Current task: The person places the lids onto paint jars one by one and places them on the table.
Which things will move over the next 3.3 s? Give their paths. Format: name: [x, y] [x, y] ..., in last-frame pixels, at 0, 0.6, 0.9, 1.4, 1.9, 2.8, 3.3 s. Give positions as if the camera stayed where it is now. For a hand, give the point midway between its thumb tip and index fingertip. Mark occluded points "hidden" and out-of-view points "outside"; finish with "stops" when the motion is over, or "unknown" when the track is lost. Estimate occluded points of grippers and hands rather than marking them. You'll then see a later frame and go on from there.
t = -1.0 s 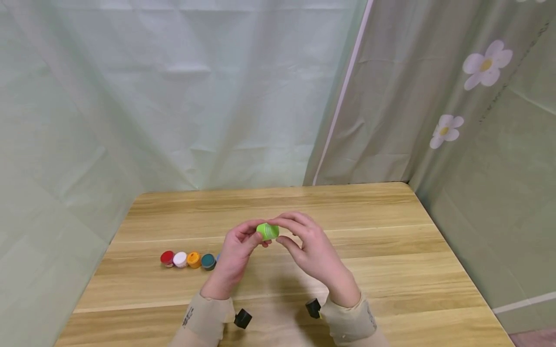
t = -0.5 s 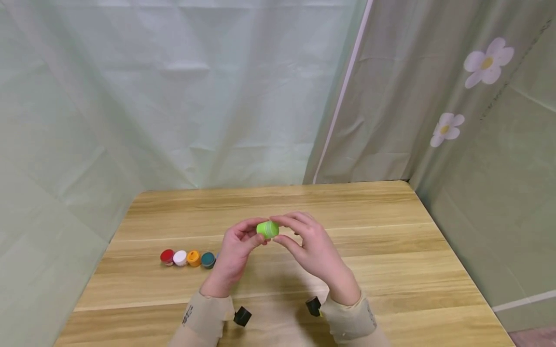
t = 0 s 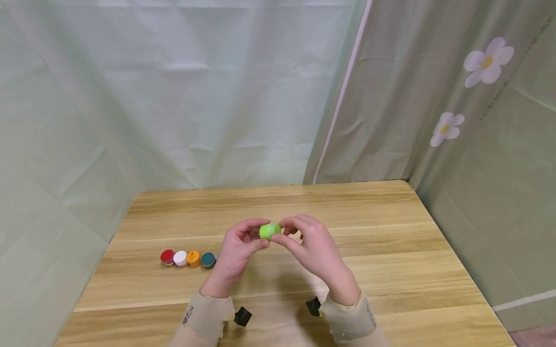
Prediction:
lime green paint jar: [270, 231] [271, 232] [267, 230] [268, 232] [269, 231] [264, 236] [234, 248]
left hand: [261, 232] [262, 231] [257, 228] [256, 228] [260, 230] [256, 238] [229, 252]
right hand: [266, 234] [276, 233] [264, 225] [261, 234] [263, 233] [258, 232] [285, 223]

